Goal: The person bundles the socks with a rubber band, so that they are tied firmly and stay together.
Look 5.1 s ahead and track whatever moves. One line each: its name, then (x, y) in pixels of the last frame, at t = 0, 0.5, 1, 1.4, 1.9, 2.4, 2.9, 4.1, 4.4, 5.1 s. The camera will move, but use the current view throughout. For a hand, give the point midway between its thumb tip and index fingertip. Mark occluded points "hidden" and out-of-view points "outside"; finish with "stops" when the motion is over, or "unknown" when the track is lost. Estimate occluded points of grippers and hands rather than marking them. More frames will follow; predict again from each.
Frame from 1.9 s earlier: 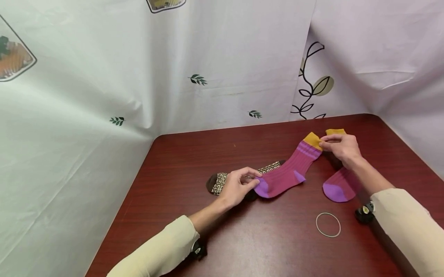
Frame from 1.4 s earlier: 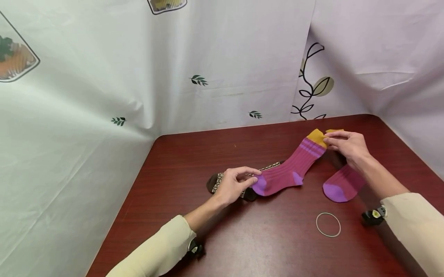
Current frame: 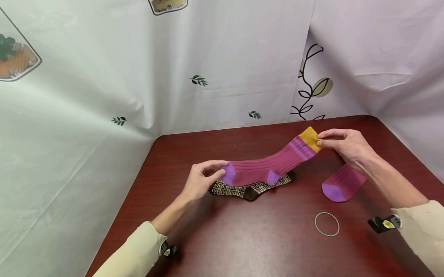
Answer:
magenta sock with yellow cuff: (270, 166) (261, 171) (254, 174) (250, 177) (249, 179) (248, 182) stops
left hand: (223, 169) (210, 169) (201, 172) (199, 174) (197, 177) (198, 180) (199, 179) (197, 179) (198, 180) (201, 179)
right hand: (316, 140) (305, 148) (298, 154) (295, 158) (294, 161) (291, 163) (290, 164) (287, 163) (286, 165) (287, 168)

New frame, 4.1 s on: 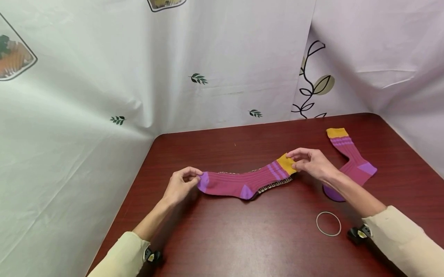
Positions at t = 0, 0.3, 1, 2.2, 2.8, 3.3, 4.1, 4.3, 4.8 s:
left hand: (197, 178) (198, 180) (201, 179) (203, 177) (203, 175) (198, 173) (201, 161) (208, 159) (231, 158)
right hand: (288, 163) (287, 164) (288, 168) (289, 167) (289, 167) (291, 164) (312, 148) (319, 145) (332, 141)

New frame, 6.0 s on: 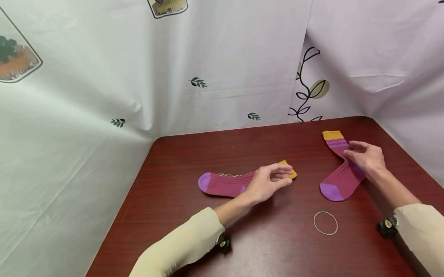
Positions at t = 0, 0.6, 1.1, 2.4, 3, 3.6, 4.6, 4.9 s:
magenta sock with yellow cuff: (350, 166) (350, 167) (348, 168) (344, 168) (343, 169) (337, 168) stops
left hand: (292, 177) (309, 184) (314, 187) (326, 190) (323, 195) (316, 192) (315, 197) (314, 198)
right hand: (349, 146) (351, 151) (351, 155) (348, 157) (347, 157) (345, 158) (346, 143) (346, 139)

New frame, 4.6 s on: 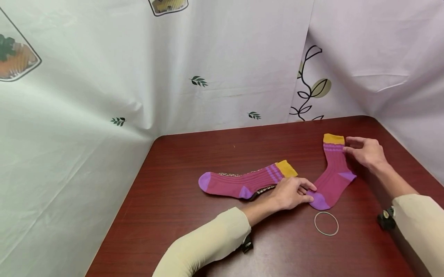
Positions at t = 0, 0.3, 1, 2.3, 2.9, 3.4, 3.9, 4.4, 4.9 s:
magenta sock with yellow cuff: (338, 171) (338, 171) (338, 171) (340, 178) (335, 178) (327, 176) (315, 171) (291, 165) (271, 166)
left hand: (316, 198) (315, 199) (315, 199) (310, 195) (302, 190) (296, 188) (279, 181) (250, 171) (226, 169)
right hand: (348, 143) (348, 139) (344, 139) (345, 144) (348, 143) (346, 139) (343, 135) (337, 133) (323, 139)

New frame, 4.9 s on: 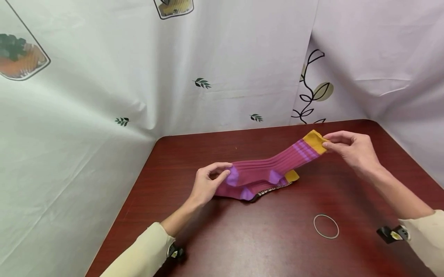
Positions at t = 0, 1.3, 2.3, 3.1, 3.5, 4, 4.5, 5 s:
magenta sock with yellow cuff: (273, 168) (255, 177) (251, 182) stops
left hand: (228, 170) (200, 175) (203, 178) (204, 180) stops
right hand: (325, 141) (299, 157) (292, 166) (294, 173) stops

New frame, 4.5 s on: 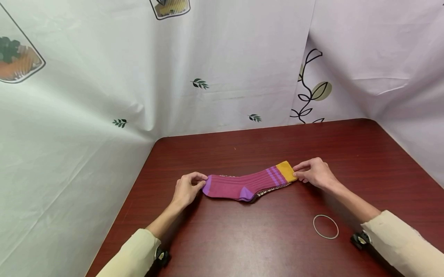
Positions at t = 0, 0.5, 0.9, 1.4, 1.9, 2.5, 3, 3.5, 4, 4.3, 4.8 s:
magenta sock with yellow cuff: (247, 184) (246, 184) (247, 185) (252, 183) (252, 183) (252, 183) (252, 183) (252, 183) (252, 183) (252, 183) (258, 181)
left hand: (203, 182) (203, 182) (203, 182) (201, 175) (210, 167) (233, 168) (252, 175) (265, 181) (268, 186) stops
right hand: (293, 174) (292, 175) (293, 176) (294, 172) (301, 167) (308, 184) (315, 204) (314, 218) (315, 221) (315, 220) (314, 213)

